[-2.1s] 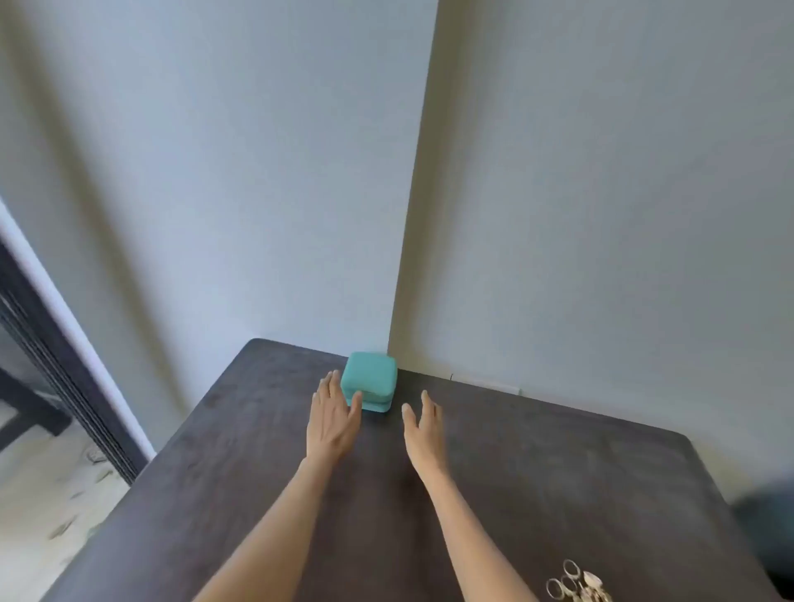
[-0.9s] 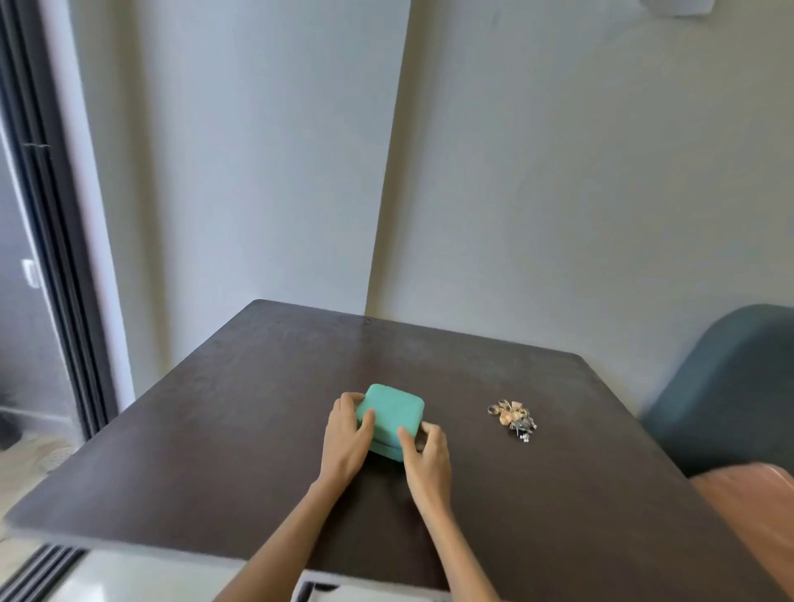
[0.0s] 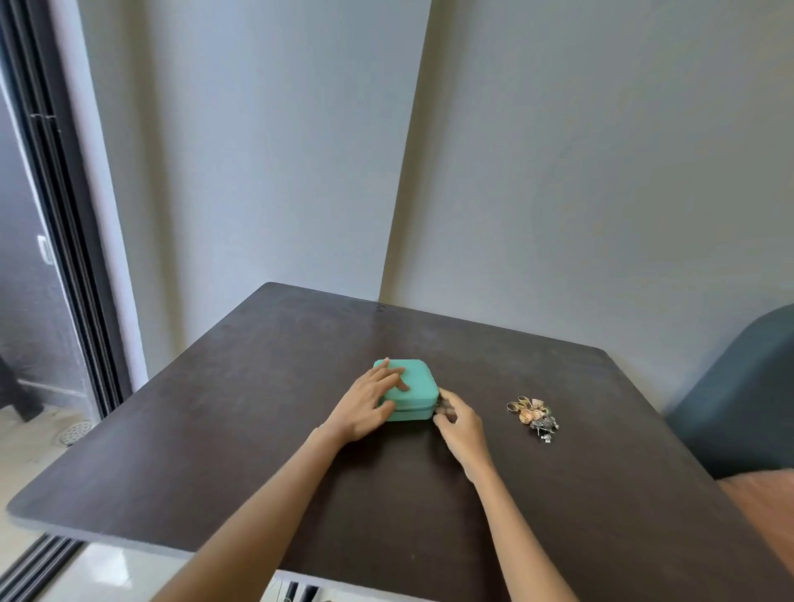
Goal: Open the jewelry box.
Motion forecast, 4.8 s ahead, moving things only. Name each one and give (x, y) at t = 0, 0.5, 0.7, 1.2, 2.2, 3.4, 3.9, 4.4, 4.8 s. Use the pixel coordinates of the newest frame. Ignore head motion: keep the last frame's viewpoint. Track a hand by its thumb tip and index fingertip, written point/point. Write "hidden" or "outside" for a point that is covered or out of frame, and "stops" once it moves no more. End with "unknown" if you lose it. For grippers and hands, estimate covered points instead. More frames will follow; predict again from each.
teal jewelry box: (407, 389) (407, 384) (409, 379) (416, 375) (411, 383) (377, 383) (295, 391) (320, 396) (324, 384)
left hand: (391, 402)/(405, 390) (399, 395)/(405, 381) (407, 394)/(399, 380) (424, 413)/(426, 405) (381, 394)/(376, 398) (358, 379)/(356, 357) (277, 414)/(276, 361) (309, 369)/(313, 358) (318, 319)/(308, 344)
right hand: (438, 416)/(431, 392) (446, 400)/(441, 401) (436, 408)/(433, 409) (436, 401)/(438, 411) (431, 379)/(438, 379) (400, 378)/(395, 383) (329, 382)/(319, 385) (359, 399)/(354, 387) (352, 405)/(348, 389)

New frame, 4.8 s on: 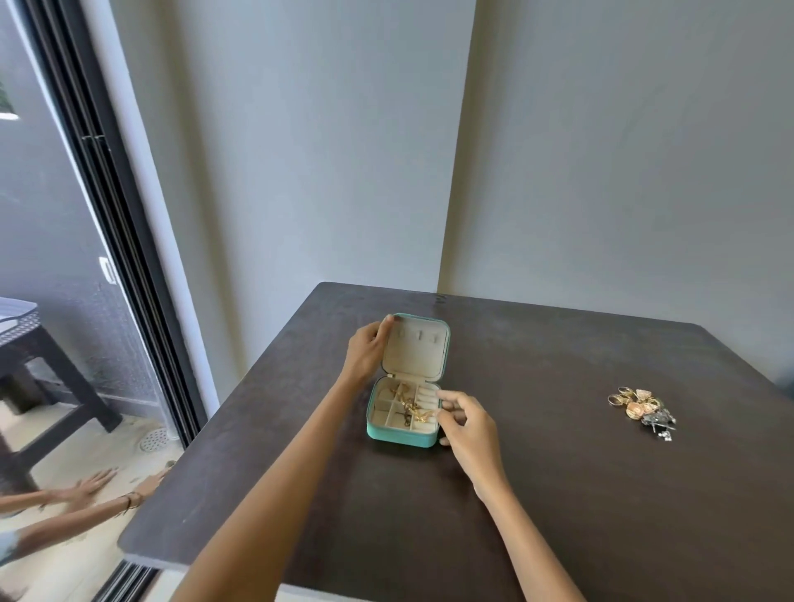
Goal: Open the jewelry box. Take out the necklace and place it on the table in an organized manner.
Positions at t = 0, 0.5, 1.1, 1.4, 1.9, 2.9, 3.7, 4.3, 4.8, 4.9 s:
thick gold chain necklace: (416, 413) (421, 407) (424, 409) (417, 387) (434, 363) (456, 369) (458, 371) (514, 382) (570, 396) (601, 445)
left hand: (391, 321)/(384, 349) (377, 346)/(372, 340) (412, 361)/(422, 355) (418, 371)/(424, 378) (413, 353)/(420, 351) (410, 302)/(431, 306) (414, 350)/(417, 357) (495, 285)/(500, 294) (560, 349)/(569, 357) (594, 364)/(603, 379)
right hand: (440, 413)/(433, 395) (409, 407)/(411, 395) (418, 401)/(424, 398) (422, 374)/(424, 388) (443, 333)/(439, 344) (453, 319)/(430, 306) (449, 311)/(428, 303) (515, 307)/(510, 308) (612, 337)/(591, 331) (619, 355)/(596, 351)

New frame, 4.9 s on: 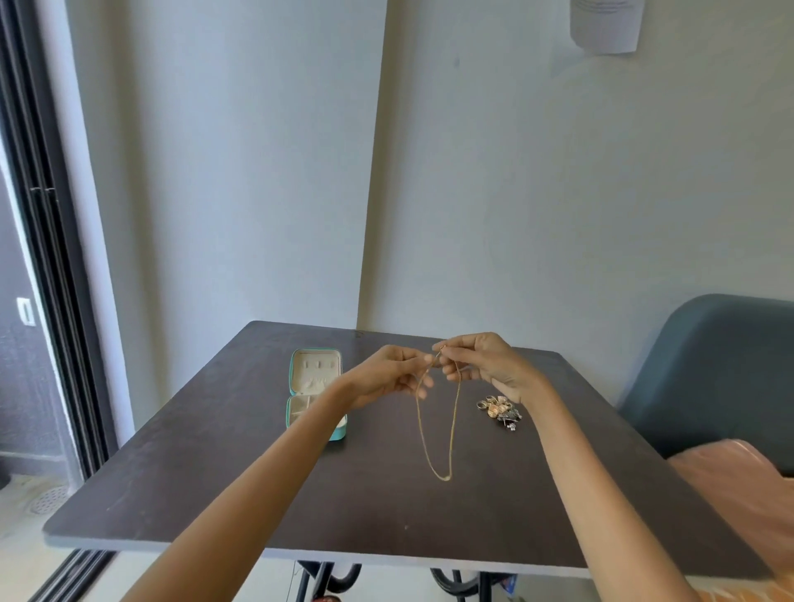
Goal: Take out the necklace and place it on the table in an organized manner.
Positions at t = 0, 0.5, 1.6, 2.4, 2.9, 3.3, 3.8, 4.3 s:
thick gold chain necklace: (438, 416) (460, 434) (451, 409) (465, 401) (462, 401) (465, 402) (462, 404) (408, 395)
left hand: (431, 360)/(438, 371) (450, 393)/(454, 398) (430, 390)/(438, 392) (439, 383)/(447, 386) (440, 384)/(448, 386) (442, 385)/(450, 387) (440, 389)/(447, 383) (325, 384)/(334, 384)
right hand: (443, 352)/(432, 352) (451, 387)/(446, 387) (438, 446)/(457, 449) (459, 457)/(476, 450) (456, 452)/(476, 449) (458, 454)/(479, 450) (456, 444)/(478, 449) (346, 400)/(352, 402)

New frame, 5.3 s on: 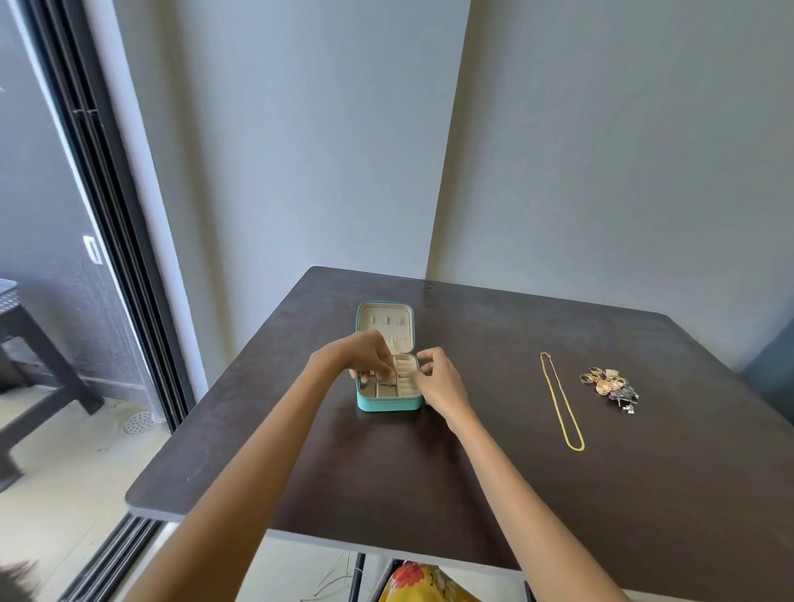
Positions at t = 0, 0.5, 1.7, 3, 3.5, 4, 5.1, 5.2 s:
thin pendant necklace: (387, 377) (395, 373) (404, 340) (434, 318) (456, 324) (480, 344) (496, 367) (493, 366)
left hand: (387, 373)/(386, 377) (386, 370)/(385, 379) (373, 352)/(382, 358) (393, 348)/(394, 347) (451, 318)/(462, 310) (479, 313)/(488, 301) (471, 303)/(474, 294) (450, 307)/(458, 292)
right hand: (414, 370)/(415, 358) (408, 376)/(402, 370) (416, 309)/(411, 315) (457, 251)/(450, 254) (482, 261)/(467, 267) (538, 292)/(534, 315) (520, 324)/(516, 338) (527, 331)/(529, 347)

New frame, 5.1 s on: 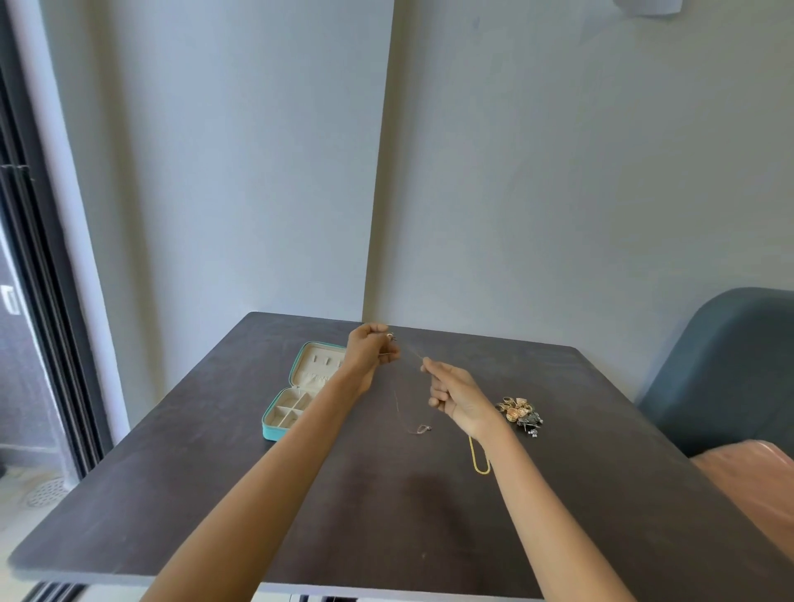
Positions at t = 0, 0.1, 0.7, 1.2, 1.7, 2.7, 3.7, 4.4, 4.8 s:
thin pendant necklace: (407, 400) (404, 400) (409, 381) (420, 402) (416, 402) (432, 461) (433, 423) (438, 414) (447, 412)
left hand: (386, 342)/(386, 333) (368, 346)/(373, 332) (349, 370)/(356, 349) (393, 398)/(400, 386) (425, 358)/(427, 353) (429, 336)/(429, 342) (412, 376)/(412, 378) (413, 378)/(423, 380) (411, 377)/(419, 373)
right hand: (425, 359)/(423, 372) (432, 365)/(435, 379) (465, 364)/(460, 367) (429, 358)/(417, 355) (425, 353)/(428, 345) (443, 338)/(447, 354) (430, 379)/(430, 390) (433, 434)/(443, 440) (430, 453)/(445, 454)

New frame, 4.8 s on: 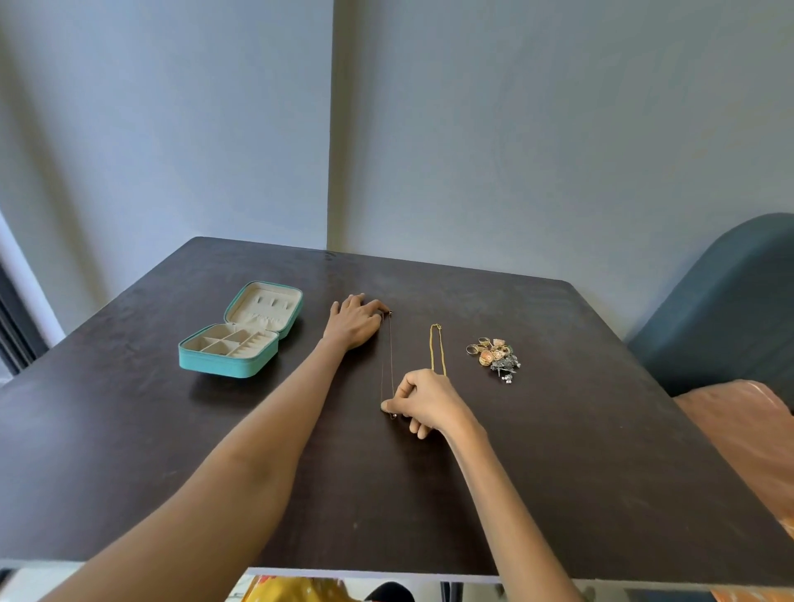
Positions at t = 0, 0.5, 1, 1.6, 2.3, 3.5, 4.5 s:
teal jewelry box: (242, 330) (242, 330) (242, 330) (242, 330) (242, 330) (225, 336) (224, 340)
thin pendant necklace: (387, 365) (385, 364) (382, 370) (383, 367) (321, 356) stops
left hand: (373, 315)/(385, 310) (376, 316)/(391, 314) (378, 320)/(392, 317) (377, 319)/(392, 314) (299, 293)/(311, 280) (199, 343)/(208, 316) (195, 342)/(213, 318)
right hand: (383, 403)/(399, 405) (385, 412)/(400, 415) (388, 413)/(402, 415) (387, 421)/(401, 417) (324, 322)/(329, 351) (236, 341)/(236, 342) (251, 270)/(241, 276)

